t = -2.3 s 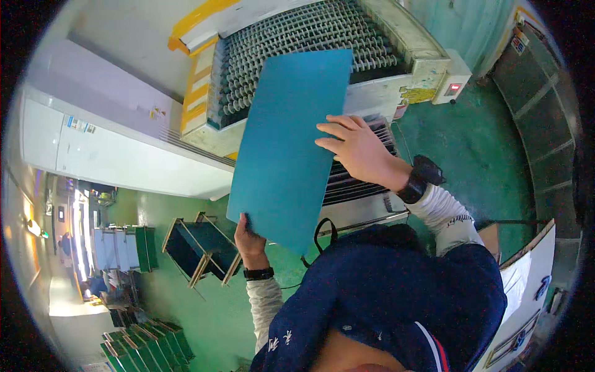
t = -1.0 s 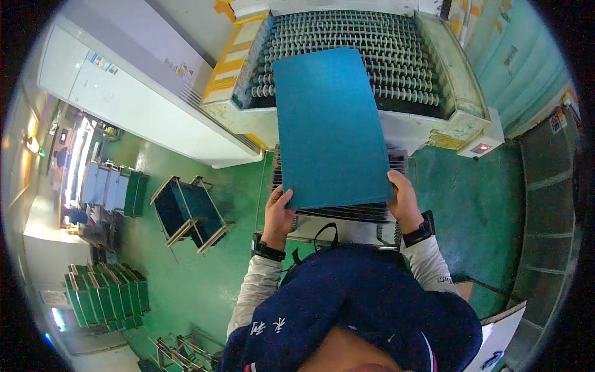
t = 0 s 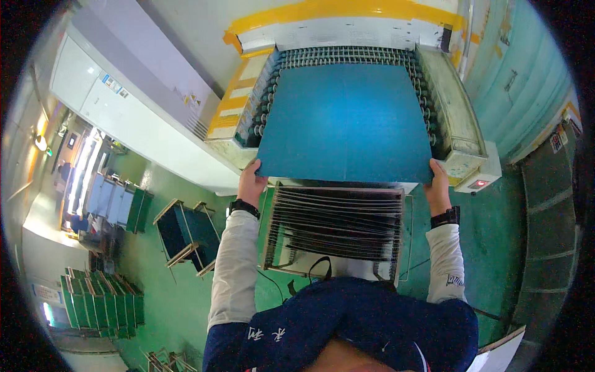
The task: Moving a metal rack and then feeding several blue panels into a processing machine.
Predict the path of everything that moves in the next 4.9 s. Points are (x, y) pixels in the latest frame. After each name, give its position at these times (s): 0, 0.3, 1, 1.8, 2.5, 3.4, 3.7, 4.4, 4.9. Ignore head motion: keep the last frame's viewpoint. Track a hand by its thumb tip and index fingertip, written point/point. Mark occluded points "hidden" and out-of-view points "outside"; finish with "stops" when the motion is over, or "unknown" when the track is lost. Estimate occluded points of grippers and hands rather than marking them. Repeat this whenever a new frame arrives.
blue panel: (305, 121) (303, 117) (304, 107) (307, 94) (317, 60) stops
blue panel: (384, 121) (385, 120) (385, 111) (382, 93) (381, 61) stops
blue panel: hidden hidden hidden hidden hidden hidden hidden (306, 254) (276, 260)
blue panel: hidden hidden hidden hidden hidden hidden hidden (306, 254) (276, 260)
left hand: (257, 162)/(262, 157) (259, 156)/(262, 151) (282, 148)/(271, 137) (312, 140)/(301, 126) (275, 240)/(270, 233) (292, 291)/(289, 287) (287, 297)/(284, 293) (262, 280)/(275, 279) (220, 260)/(253, 256)
right hand: (433, 161)/(429, 157) (433, 158)/(429, 155) (416, 149)/(425, 131) (388, 134)/(395, 119) (370, 168)/(371, 157) (333, 265)/(328, 255) (329, 266)/(326, 256) (336, 256)/(339, 254) (334, 249)/(324, 243)

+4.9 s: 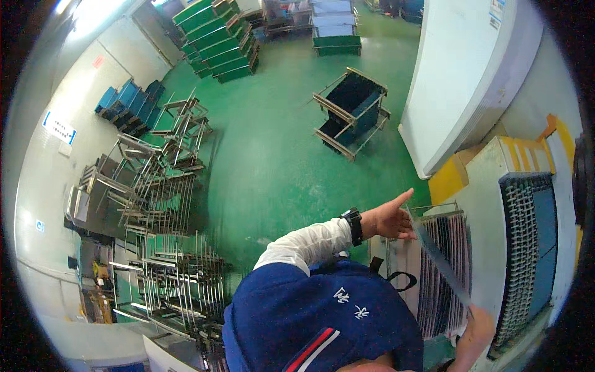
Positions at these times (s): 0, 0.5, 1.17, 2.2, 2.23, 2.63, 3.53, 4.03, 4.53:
blue panel: (442, 263) (456, 280) (498, 275) (512, 253) (512, 251) (517, 244) (524, 243) (530, 238) (535, 229)
blue panel: (442, 263) (451, 279) (490, 265) (507, 320) (508, 320) (512, 317) (518, 317) (526, 307) (535, 291)
left hand: (411, 191)/(417, 223) (408, 201)/(418, 199) (436, 222)/(439, 225) (458, 214)/(461, 220) (458, 213)/(460, 219) (468, 211)/(470, 217) (481, 215)/(482, 217) (494, 214)/(495, 215) (486, 217)/(485, 217)
right hand: (471, 319)/(473, 309) (474, 326)/(481, 311) (453, 308)/(458, 310) (453, 354)/(453, 352) (452, 356)/(451, 355) (459, 352)/(456, 352) (469, 347)/(465, 346) (487, 337)/(483, 337) (485, 335)/(484, 330)

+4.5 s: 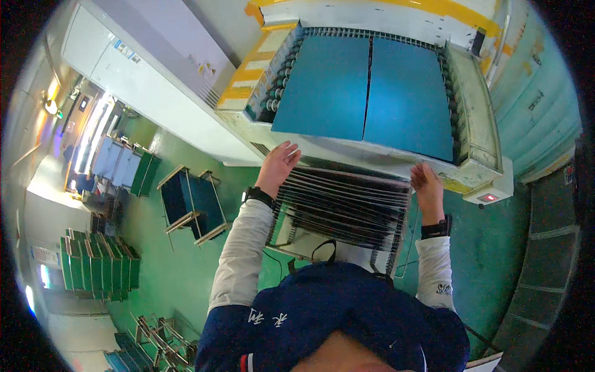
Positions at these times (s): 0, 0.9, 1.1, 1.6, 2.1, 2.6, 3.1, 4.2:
blue panel: hidden hidden hidden (316, 237) (320, 229) (318, 223) (306, 239) (317, 170)
blue panel: hidden hidden hidden (314, 238) (317, 231) (314, 225) (305, 240) (322, 171)
left hand: (283, 146)/(289, 143) (264, 251)/(270, 248) (271, 258)/(277, 255) (268, 265)/(274, 263) (274, 269)/(281, 269) (263, 256)/(275, 257) (233, 236)/(252, 235) (260, 219)/(273, 214)
right hand: (428, 166)/(421, 166) (330, 245)/(330, 235) (331, 243)/(330, 233) (333, 241)/(332, 233) (345, 235)/(349, 233) (341, 238)/(350, 235) (336, 265)/(324, 256) (340, 233)/(339, 228)

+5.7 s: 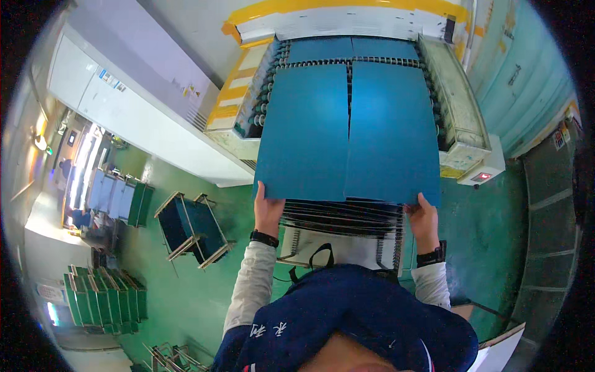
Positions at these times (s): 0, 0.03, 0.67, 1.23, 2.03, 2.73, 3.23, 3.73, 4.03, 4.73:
blue panel: (305, 130) (305, 130) (305, 118) (305, 114) (321, 55) stops
blue panel: (392, 130) (392, 130) (393, 121) (392, 116) (386, 57) stops
blue panel: hidden hidden hidden hidden hidden hidden (326, 230) (319, 234) (307, 238) (283, 245)
blue panel: hidden hidden hidden hidden hidden hidden (326, 230) (319, 234) (307, 238) (283, 245)
left hand: (260, 183)/(271, 176) (260, 181)/(271, 175) (261, 164)/(272, 160) (261, 160)/(270, 156) (258, 232)/(265, 225) (286, 266)/(291, 260) (295, 271)/(301, 268) (283, 255)/(294, 252) (263, 249)/(287, 248) (253, 248)/(252, 239)
right hand: (423, 195)/(420, 193) (423, 194)/(419, 192) (425, 178)/(421, 183) (424, 172)/(420, 172) (347, 230)/(347, 224) (342, 243)/(340, 234) (347, 234)/(351, 230) (353, 236)/(358, 233) (353, 247)/(354, 242) (337, 259)/(325, 249)

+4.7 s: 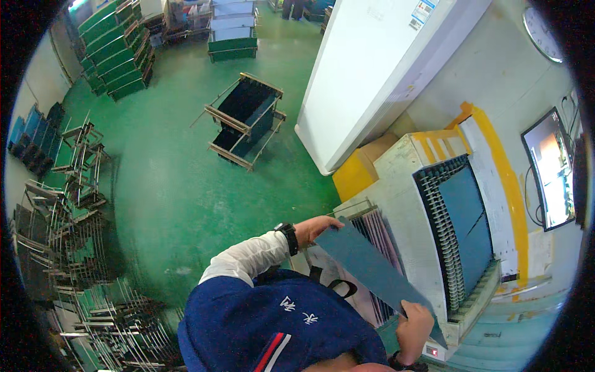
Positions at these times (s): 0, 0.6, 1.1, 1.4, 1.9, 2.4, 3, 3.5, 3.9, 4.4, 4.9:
blue panel: (377, 270) (387, 233) (394, 239) (400, 246) (403, 249) (412, 238) (423, 244) (444, 241) (454, 233) (456, 228) (458, 226)
blue panel: (377, 270) (387, 233) (394, 239) (401, 247) (414, 257) (429, 280) (446, 296) (464, 295) (471, 289) (472, 287) (474, 285)
left hand: (339, 235)/(345, 229) (335, 209)/(342, 207) (347, 236)/(355, 232) (354, 247)/(359, 252) (353, 254)/(360, 259) (347, 247)/(347, 260) (349, 243)/(355, 246) (380, 226)/(384, 228) (400, 218)/(403, 217) (406, 211)/(408, 212) (404, 207)/(406, 211)
right hand: (403, 317)/(405, 306) (406, 280)/(414, 259) (381, 291)/(381, 290) (376, 296)/(372, 296) (385, 307)/(385, 303) (394, 326)/(394, 323) (387, 327)/(383, 322) (415, 319)/(411, 318) (429, 312)/(427, 310) (432, 309)/(431, 306) (432, 306)/(431, 305)

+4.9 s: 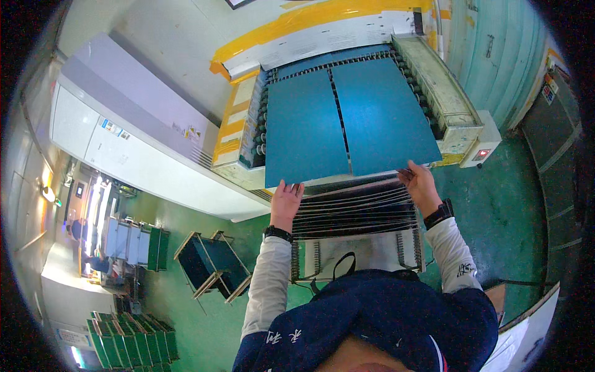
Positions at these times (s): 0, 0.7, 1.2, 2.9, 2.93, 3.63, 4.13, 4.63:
blue panel: (383, 114) (378, 101) (328, 107) stops
pair of blue panels: hidden hidden hidden (340, 253) (339, 252) (307, 257) (293, 201) (305, 201)
left hand: (282, 182)/(288, 179) (288, 225)/(295, 217) (298, 258)/(303, 253) (286, 272)/(309, 269) (284, 273)/(307, 271) (246, 283)/(252, 278) (269, 259)/(271, 251) (291, 260)/(299, 251)
right hand: (411, 162)/(411, 162) (404, 150)/(403, 151) (384, 182)/(380, 184) (372, 248)/(373, 248) (372, 249)/(373, 249) (350, 253)/(331, 246) (349, 229)/(342, 215) (353, 246)/(350, 243)

